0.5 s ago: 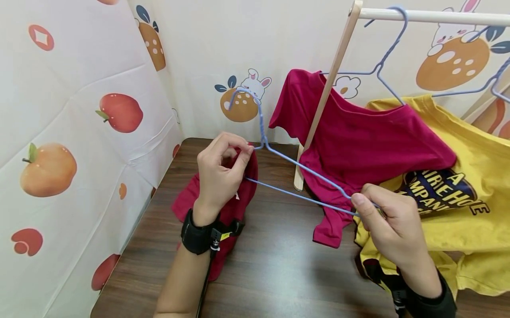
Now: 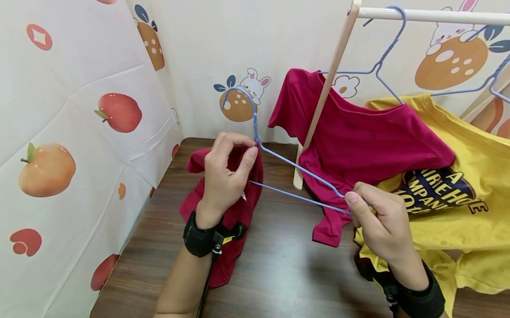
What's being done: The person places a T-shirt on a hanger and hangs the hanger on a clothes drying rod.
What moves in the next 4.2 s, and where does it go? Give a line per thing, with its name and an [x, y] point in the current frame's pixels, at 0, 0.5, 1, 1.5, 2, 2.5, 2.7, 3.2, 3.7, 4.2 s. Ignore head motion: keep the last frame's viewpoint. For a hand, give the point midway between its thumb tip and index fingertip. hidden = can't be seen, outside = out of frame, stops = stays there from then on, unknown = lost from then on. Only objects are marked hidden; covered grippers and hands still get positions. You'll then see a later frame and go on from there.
dark red T-shirt: [237, 212] [230, 212] [244, 232] [253, 234] [254, 237] [255, 225] [262, 220] [276, 208] [289, 210] [291, 219]
blue wire hanger: [261, 165] [248, 159] [276, 176] [279, 175] [284, 173] [268, 171] [253, 165] [250, 163] [259, 173] [289, 184]
left hand: [254, 147] [233, 138] [270, 162] [273, 165] [280, 170] [258, 157] [246, 151] [241, 152] [256, 166] [284, 183]
right hand: [355, 206] [342, 203] [263, 238] [271, 229] [269, 224] [280, 229] [294, 218] [340, 204] [385, 202] [366, 196]

